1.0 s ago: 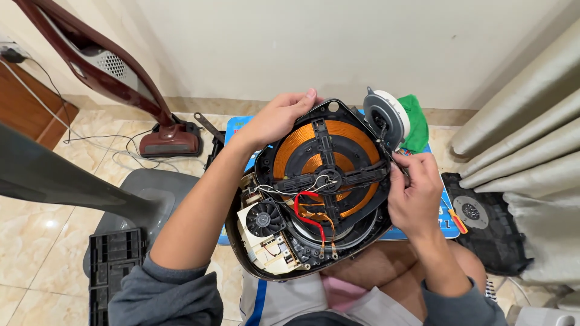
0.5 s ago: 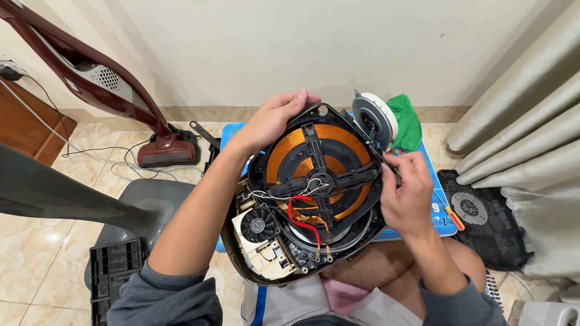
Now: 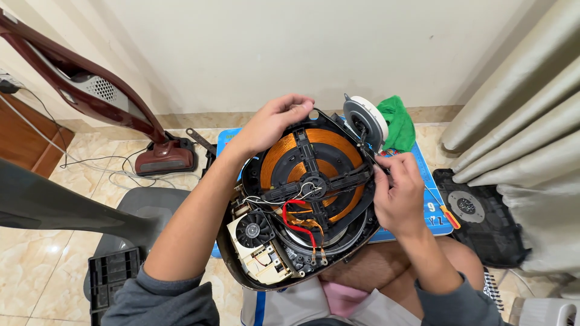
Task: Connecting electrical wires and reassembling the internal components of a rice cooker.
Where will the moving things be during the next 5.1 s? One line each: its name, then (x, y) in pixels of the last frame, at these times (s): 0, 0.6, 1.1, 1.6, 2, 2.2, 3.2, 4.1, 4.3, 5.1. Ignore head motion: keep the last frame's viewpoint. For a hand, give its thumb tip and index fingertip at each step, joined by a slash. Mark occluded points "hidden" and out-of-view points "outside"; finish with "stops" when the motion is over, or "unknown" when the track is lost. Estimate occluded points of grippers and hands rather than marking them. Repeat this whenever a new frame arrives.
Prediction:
long screwdriver with orange-red handle: (438, 200) (438, 200) (438, 200) (438, 200) (438, 200) (438, 200) (503, 96) (371, 67) (374, 70) (371, 76)
left hand: (308, 105)/(314, 103) (314, 114)/(310, 104) (317, 107)/(314, 107) (307, 120)/(312, 106) (306, 119)/(316, 108) (307, 120)/(318, 106) (304, 122)/(308, 99) stops
right hand: (378, 164)/(375, 157) (377, 164)/(375, 157) (377, 166)/(373, 158) (377, 165)/(374, 158) (376, 166)/(374, 159) (379, 169)/(379, 161) (529, 117)/(517, 103) (375, 66)/(383, 72) (373, 70)/(379, 76) (372, 77)/(375, 80)

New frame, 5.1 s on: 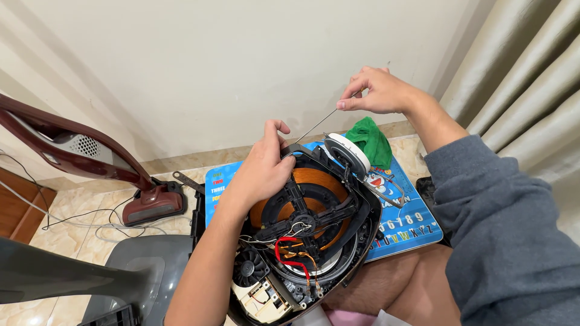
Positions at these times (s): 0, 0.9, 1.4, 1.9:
long screwdriver with orange-red handle: (339, 107) (336, 116) (332, 122) (321, 130)
right hand: (340, 107)/(344, 109) (339, 114)/(343, 115) (339, 120)/(342, 122) (322, 122)/(334, 130)

